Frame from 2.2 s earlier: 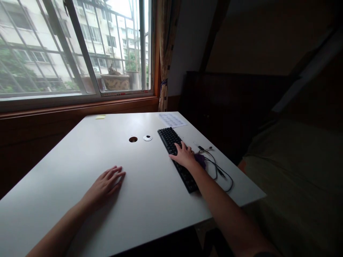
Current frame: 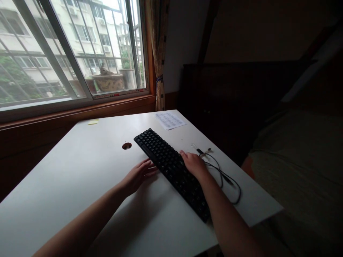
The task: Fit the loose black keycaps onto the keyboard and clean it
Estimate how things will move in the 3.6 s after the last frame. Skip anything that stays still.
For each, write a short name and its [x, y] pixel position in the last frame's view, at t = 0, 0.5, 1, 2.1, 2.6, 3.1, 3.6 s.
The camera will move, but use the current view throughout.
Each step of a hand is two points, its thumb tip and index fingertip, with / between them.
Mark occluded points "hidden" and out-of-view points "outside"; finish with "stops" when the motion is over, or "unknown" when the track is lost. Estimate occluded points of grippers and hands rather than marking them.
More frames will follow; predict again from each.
black wired keyboard: [169, 167] [162, 168] [114, 186] [31, 210] [40, 203] [35, 205] [35, 205]
small wooden-handled brush: [204, 154] [204, 154] [204, 154] [204, 154] [204, 154] [204, 154] [140, 194]
left hand: [151, 162]/[155, 160] [146, 157]/[146, 155] [99, 163]/[108, 158] [42, 177]/[43, 184] [52, 174]/[43, 179] [130, 199]/[128, 193] [129, 199]/[132, 199]
right hand: [181, 151]/[183, 160] [185, 146]/[179, 155] [190, 147]/[186, 149] [174, 162]/[172, 163] [171, 164]/[170, 164] stops

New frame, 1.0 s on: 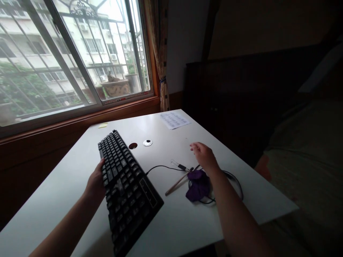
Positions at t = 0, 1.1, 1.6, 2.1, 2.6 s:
black wired keyboard: [121, 181] [55, 201] [62, 195] [57, 195] [57, 195]
small wooden-handled brush: [179, 183] [179, 183] [179, 183] [179, 183] [145, 191]
left hand: [108, 161]/[115, 157] [62, 174]/[63, 180] [70, 171]/[64, 175] [135, 194]/[134, 188] [136, 194]/[138, 194]
right hand: [193, 145]/[189, 147] [178, 160]/[177, 161] [175, 162]/[174, 163] stops

